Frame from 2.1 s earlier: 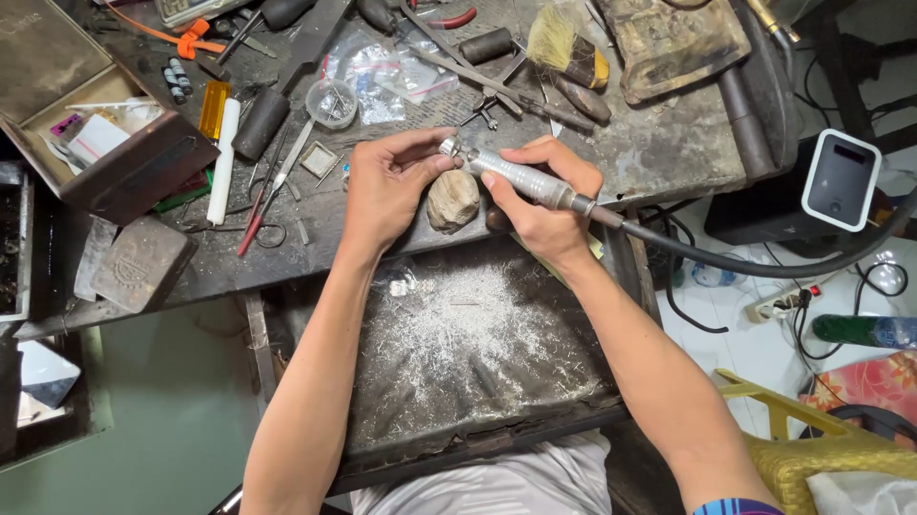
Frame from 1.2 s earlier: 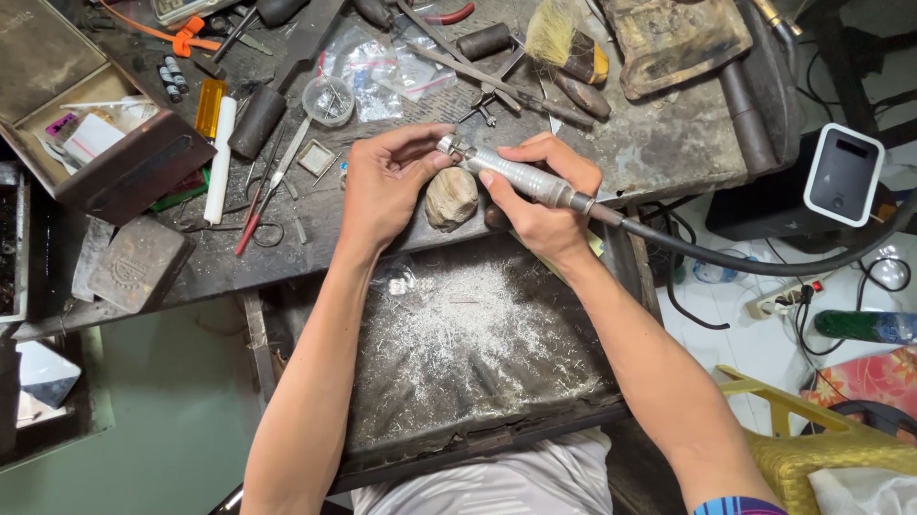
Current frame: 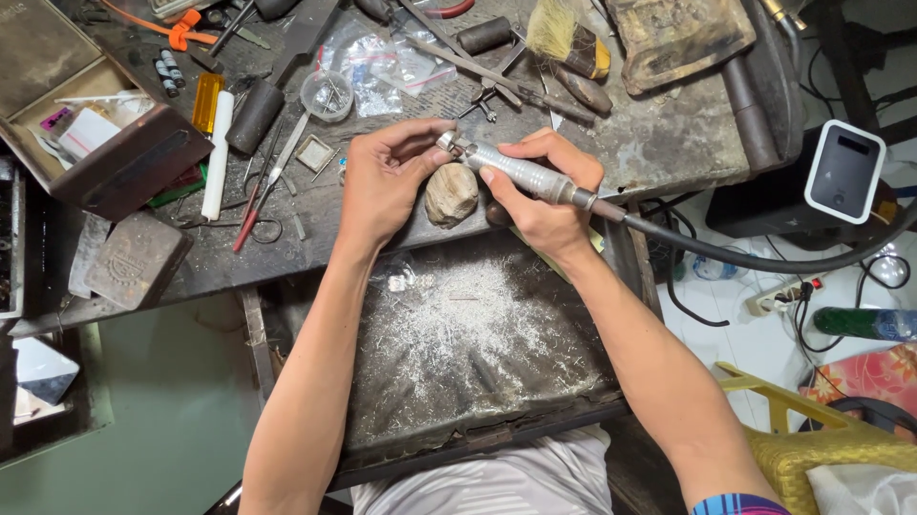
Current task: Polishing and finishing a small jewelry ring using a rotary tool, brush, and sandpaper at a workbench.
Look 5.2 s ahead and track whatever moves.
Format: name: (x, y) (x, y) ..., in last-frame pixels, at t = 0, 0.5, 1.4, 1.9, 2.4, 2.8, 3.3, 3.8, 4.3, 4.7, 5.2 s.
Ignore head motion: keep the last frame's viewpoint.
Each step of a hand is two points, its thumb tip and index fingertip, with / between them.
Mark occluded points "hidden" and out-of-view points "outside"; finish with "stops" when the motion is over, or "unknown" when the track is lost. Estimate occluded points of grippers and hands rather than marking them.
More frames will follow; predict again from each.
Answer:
silver rotary tool handpiece: (526, 175) (527, 174) (526, 174) (528, 173) (546, 153) (524, 128) (496, 128) (489, 144) stops
silver ring with blue stone: (447, 139) (448, 139) (448, 139) (449, 138) (435, 133) (422, 122) (417, 122) (404, 121) (401, 118) (407, 127) (398, 132)
wide bristle brush with yellow handle: (570, 42) (570, 42) (570, 42) (570, 42) (570, 42) (570, 42) (570, 42) (565, 36) (573, 11) (561, 12) (419, 134)
left hand: (451, 149)/(446, 114) (452, 149)/(447, 114) (452, 149)/(445, 114) (451, 148)/(446, 113) (443, 146)/(433, 115) (412, 118)/(431, 102) (394, 116)/(431, 106) (404, 127)/(409, 92) (407, 128)/(410, 110) (413, 139)/(409, 111) (389, 144)/(397, 129)
right hand: (488, 167)/(505, 150) (485, 168)/(503, 152) (484, 167)/(503, 153) (485, 166)/(504, 150) (504, 144)/(527, 126) (518, 122)/(522, 125) (536, 143)/(522, 141) (561, 84)/(596, 3) (593, 41)/(599, 13) (586, 36)/outside (465, 123)/(433, 97)

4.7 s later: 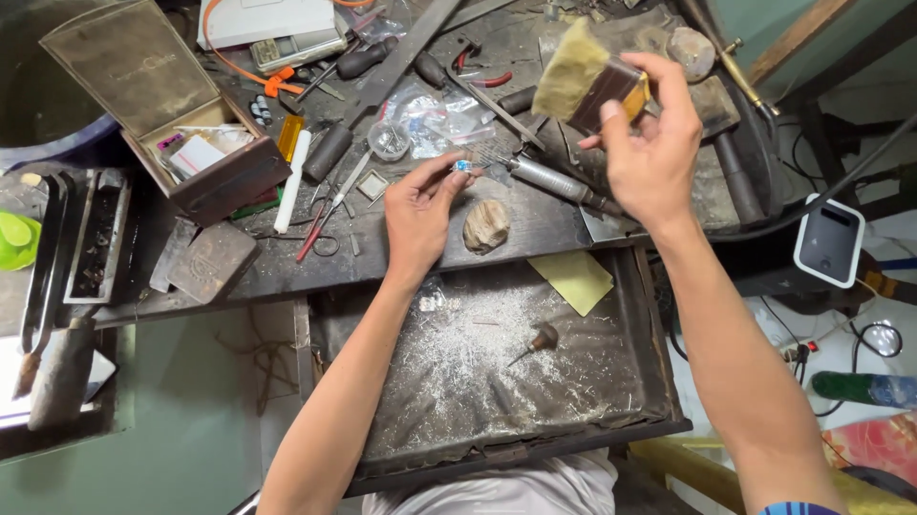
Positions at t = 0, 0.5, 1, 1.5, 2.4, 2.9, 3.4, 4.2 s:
silver ring with blue stone: (463, 166) (455, 169) (447, 172) (439, 176) (460, 181) (432, 182) (408, 194) (413, 196)
wide bristle brush with yellow handle: (595, 89) (478, 170) (509, 140) (501, 154) (506, 152) (534, 152) (600, 186) (591, 213)
left hand: (467, 175)/(465, 154) (448, 178)/(457, 166) (426, 162)/(423, 169) (456, 182)/(441, 157) (466, 189)/(466, 188) (431, 190)/(407, 179) (405, 222)/(392, 199) (411, 211)/(394, 174)
right hand: (612, 106)/(623, 62) (514, 164)/(493, 142) (533, 149)/(537, 98) (536, 159)/(517, 128) (529, 160)/(533, 113) (553, 159)/(554, 122) (618, 198)/(639, 162) (605, 221)/(627, 190)

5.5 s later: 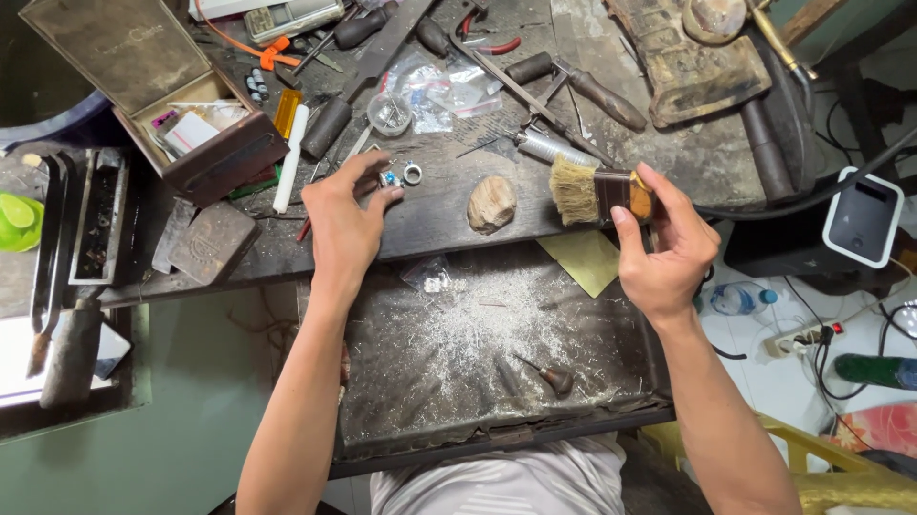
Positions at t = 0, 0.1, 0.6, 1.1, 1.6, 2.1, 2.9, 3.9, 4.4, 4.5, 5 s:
silver rotary tool handpiece: (550, 149) (550, 149) (550, 149) (550, 149) (583, 124) (581, 107) stops
wide bristle brush with yellow handle: (605, 193) (604, 194) (611, 191) (643, 163) (662, 151) (508, 130) (547, 121) (458, 188) (406, 227) (408, 235) (459, 259)
long steel caliper: (534, 106) (534, 106) (534, 106) (534, 106) (556, 66) (541, 70) stops
left hand: (403, 191)/(390, 155) (403, 190)/(390, 154) (415, 165)/(402, 148) (458, 97)/(465, 110) (541, 112)/(539, 101) (472, 80)/(466, 70) (437, 301)/(438, 281) (421, 307)/(423, 294) (428, 310)/(430, 295) (429, 311)/(429, 296) (437, 315)/(439, 298)
right hand: (618, 203)/(644, 171) (618, 205)/(644, 171) (626, 201)/(656, 167) (653, 186)/(702, 147) (669, 178)/(722, 136) (531, 151)/(506, 127) (557, 141)/(555, 92) (449, 209)/(434, 174) (445, 241)/(400, 226) (450, 242)/(393, 228) (517, 258)/(454, 275)

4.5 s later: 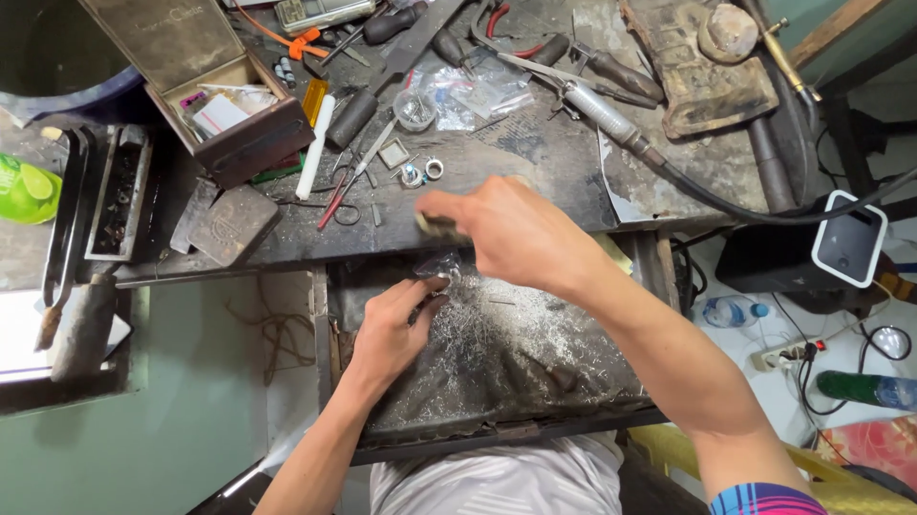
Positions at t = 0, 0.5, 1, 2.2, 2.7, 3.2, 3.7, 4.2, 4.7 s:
wide bristle brush with yellow handle: (437, 220) (482, 249) (499, 291) (571, 250) (557, 264) (564, 251) (525, 295) (573, 242) (543, 287)
left hand: (445, 300)/(446, 286) (453, 304)/(457, 288) (477, 314)/(491, 270) (522, 309)/(526, 319) (510, 291)/(513, 273) (497, 287)/(503, 264) (500, 285)/(509, 260) (507, 292)/(503, 251) (491, 295)/(497, 270)
right hand: (477, 229)/(422, 213) (538, 250)/(475, 264) (513, 306)/(504, 270) (583, 267)/(595, 227) (565, 279)/(580, 232) (580, 271)/(596, 244) (537, 304)/(542, 265) (582, 258)/(591, 224) (556, 302)/(568, 269)

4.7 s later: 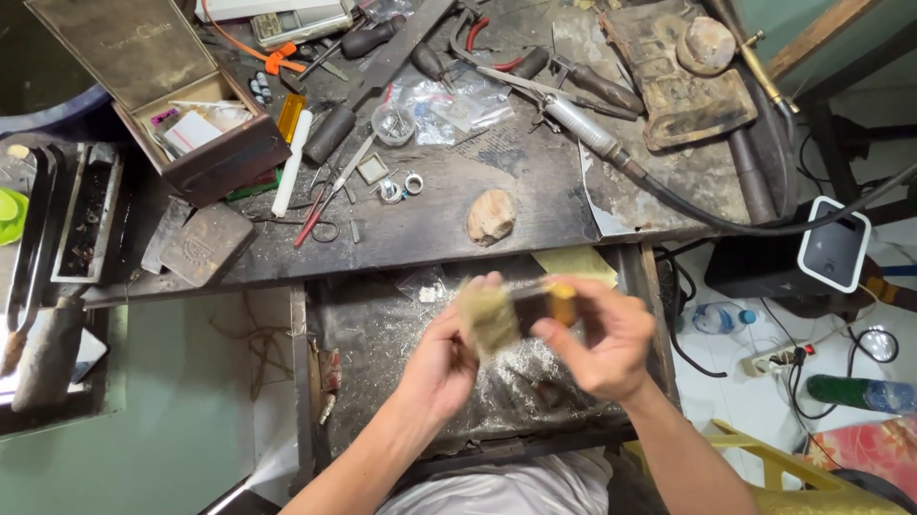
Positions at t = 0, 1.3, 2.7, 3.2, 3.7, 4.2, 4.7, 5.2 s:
silver rotary tool handpiece: (582, 127) (582, 127) (582, 127) (511, 181) (506, 194) (519, 234) (512, 240) (501, 243)
wide bristle brush with yellow handle: (519, 310) (507, 49) stops
small metal chuck key: (546, 122) (546, 122) (543, 124) (539, 138) (533, 156) (531, 201) (534, 230) (515, 235)
left hand: (471, 315)/(478, 288) (484, 339)/(499, 315) (485, 340)/(499, 322) (484, 341)/(501, 323) (472, 210)/(451, 172) (488, 225)/(501, 215) (490, 234)/(499, 227) (489, 236)/(501, 231)
right hand: (534, 323)/(545, 289) (529, 43)/(548, 15) (556, 134)/(556, 121) (537, 168)/(529, 151) (543, 163)/(522, 147) (550, 187)/(521, 177) (542, 228)/(530, 218) (521, 246)/(523, 243)

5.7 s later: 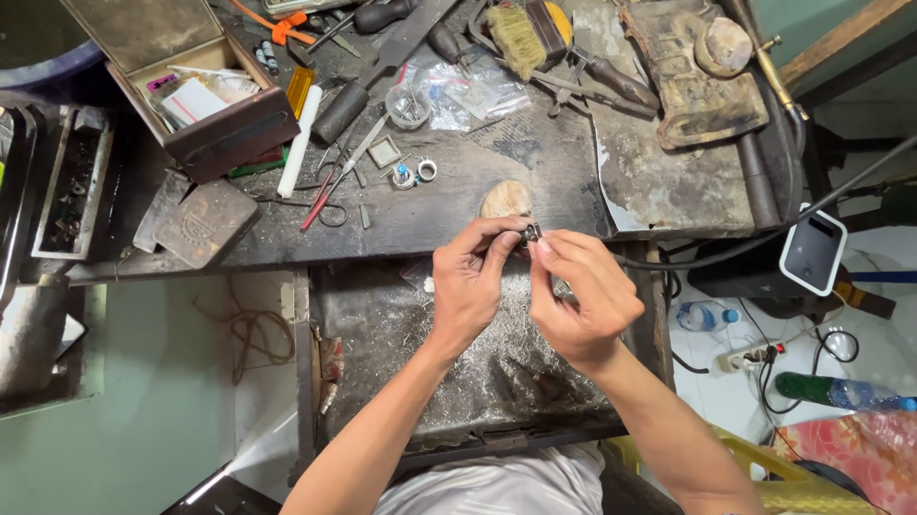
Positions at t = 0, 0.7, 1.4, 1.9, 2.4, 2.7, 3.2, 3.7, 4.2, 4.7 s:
silver rotary tool handpiece: (536, 236) (530, 227) (521, 227) (541, 208) (541, 211) (540, 210) (538, 212) (540, 211) (540, 212) (562, 241)
small metal chuck key: (534, 232) (514, 220) hidden hidden hidden hidden hidden hidden hidden hidden
left hand: (513, 229)/(526, 225) (490, 216)/(501, 211) (489, 208)/(499, 210) (413, 80)/(413, 71) (398, 89)/(399, 88) (391, 104)/(393, 108) (399, 113)/(393, 98) (397, 107)/(396, 106) (399, 64)/(401, 49) (490, 205)/(483, 191)
right hand: (533, 239)/(533, 249) (535, 204)/(524, 212) (540, 237)/(522, 225) (550, 204)/(543, 191) (545, 208)/(544, 193) (547, 208)/(545, 193) (547, 207)/(544, 195) (545, 210)/(544, 193) (546, 211)/(545, 194) (536, 244)/(546, 205)

